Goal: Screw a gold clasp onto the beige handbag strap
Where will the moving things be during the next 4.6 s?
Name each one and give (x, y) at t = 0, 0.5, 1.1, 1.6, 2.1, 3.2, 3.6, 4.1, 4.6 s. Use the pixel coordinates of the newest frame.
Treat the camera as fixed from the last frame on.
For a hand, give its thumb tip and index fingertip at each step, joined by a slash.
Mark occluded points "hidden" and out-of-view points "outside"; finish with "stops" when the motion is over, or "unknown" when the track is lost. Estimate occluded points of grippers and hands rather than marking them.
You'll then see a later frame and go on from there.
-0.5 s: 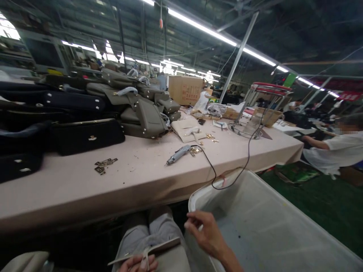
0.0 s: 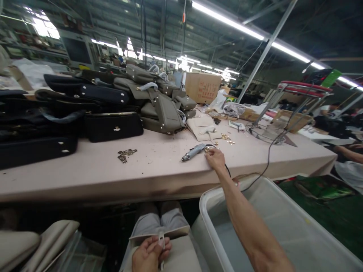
beige handbag: (167, 252) (164, 268) outside outside outside outside outside outside outside
gold clasp: hidden (210, 151) (163, 255) (157, 261) (159, 263) (162, 266) (161, 271) (155, 268) outside
right hand: (207, 155)/(208, 152) (209, 153)/(210, 155) (167, 249)/(165, 245) (157, 251)/(159, 251) (158, 252)/(159, 254) (161, 255)/(162, 257) (161, 256)/(159, 261) outside/(155, 268) (156, 271)/outside

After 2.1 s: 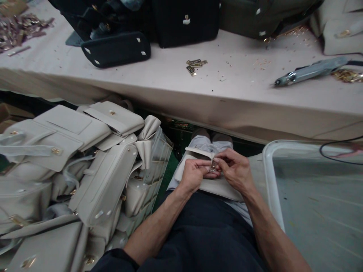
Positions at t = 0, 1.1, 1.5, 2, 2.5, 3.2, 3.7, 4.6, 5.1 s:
beige handbag: (211, 180) (211, 178) (211, 178) (208, 177) (204, 178) (213, 184) (212, 182) (207, 186) (207, 185)
gold clasp: (215, 165) (217, 168) (215, 169) (211, 166) (206, 166) (217, 163) (214, 162) (208, 168) (208, 165)
left hand: (214, 170)/(217, 164) (218, 170)/(219, 166) (220, 167)/(214, 167) (214, 164)/(213, 164) (207, 162)/(206, 160) (223, 166)/(227, 166) (220, 163)/(220, 160) (209, 169)/(210, 167) (212, 171)/(213, 167)
right hand: (216, 159)/(215, 160) (217, 161)/(217, 163) (216, 162)/(215, 164) (216, 173)/(212, 166) (211, 167)/(206, 165) (220, 160)/(218, 161) (217, 160)/(214, 156) (207, 161)/(208, 165) (207, 157)/(214, 165)

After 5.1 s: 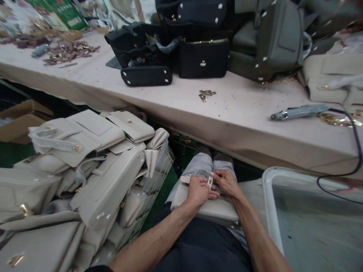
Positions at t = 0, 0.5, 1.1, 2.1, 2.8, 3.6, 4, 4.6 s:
left hand: (213, 189)/(214, 184) (209, 186)/(209, 182) (206, 188)/(207, 180) unknown
right hand: (209, 174)/(215, 183) (206, 106)/(207, 97) (203, 101)/(204, 99) (206, 100)/(209, 96) (205, 93)/(205, 95) (210, 95)/(211, 87) (209, 93)/(209, 91) (208, 92)/(207, 93)

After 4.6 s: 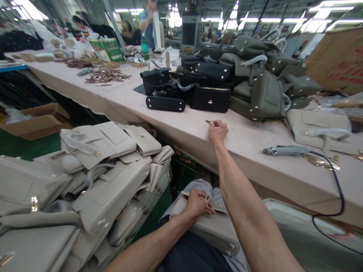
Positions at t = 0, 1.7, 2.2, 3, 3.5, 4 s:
beige handbag: (206, 223) (200, 212) (203, 215) (207, 221) (205, 220) (204, 221)
metal clasp backing plate: hidden (218, 123) (218, 147) (219, 192) (211, 195) (211, 196)

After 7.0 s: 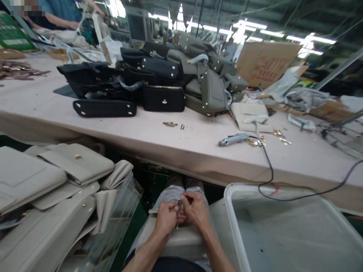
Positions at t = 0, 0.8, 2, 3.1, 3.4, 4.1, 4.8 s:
beige handbag: (177, 236) (178, 230) (178, 222) (178, 223) (178, 224) (177, 236) (177, 238)
grey electric screwdriver: (234, 139) (234, 139) hidden (243, 136) (243, 137) (251, 149) (209, 197)
right hand: (183, 196)/(180, 198) (228, 137)/(240, 139) unknown

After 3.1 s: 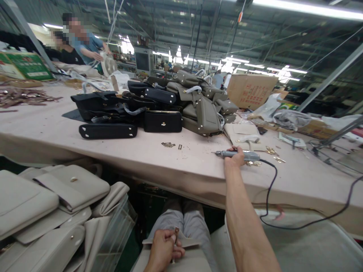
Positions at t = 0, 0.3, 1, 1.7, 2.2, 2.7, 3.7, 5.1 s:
beige handbag: (176, 258) (175, 259) outside outside outside outside (174, 258) (174, 255)
gold clasp: (176, 233) (175, 233) (176, 237) (178, 237) (175, 238) (175, 241) (175, 232) (176, 233)
metal clasp backing plate: (176, 232) (176, 232) (177, 235) (178, 235) (176, 236) (175, 240) (176, 230) (177, 231)
grey electric screwdriver: (238, 155) (238, 156) (246, 169) (206, 224) (196, 226) (193, 219) (245, 153) (236, 154)
left hand: (178, 233)/(178, 237) (179, 232)/(178, 237) (180, 237)/(181, 245) (178, 240)/(182, 246) (178, 241)/(180, 249) (179, 241)/(179, 252) (180, 231)/(179, 238) (179, 230)/(179, 236)
right hand: (238, 147)/(238, 149) (238, 148)/(239, 150) (248, 160)/(248, 162) (196, 212)/(198, 214) (180, 217)/(187, 225) (174, 219)/(181, 225) (241, 145)/(246, 147) (236, 147)/(238, 149)

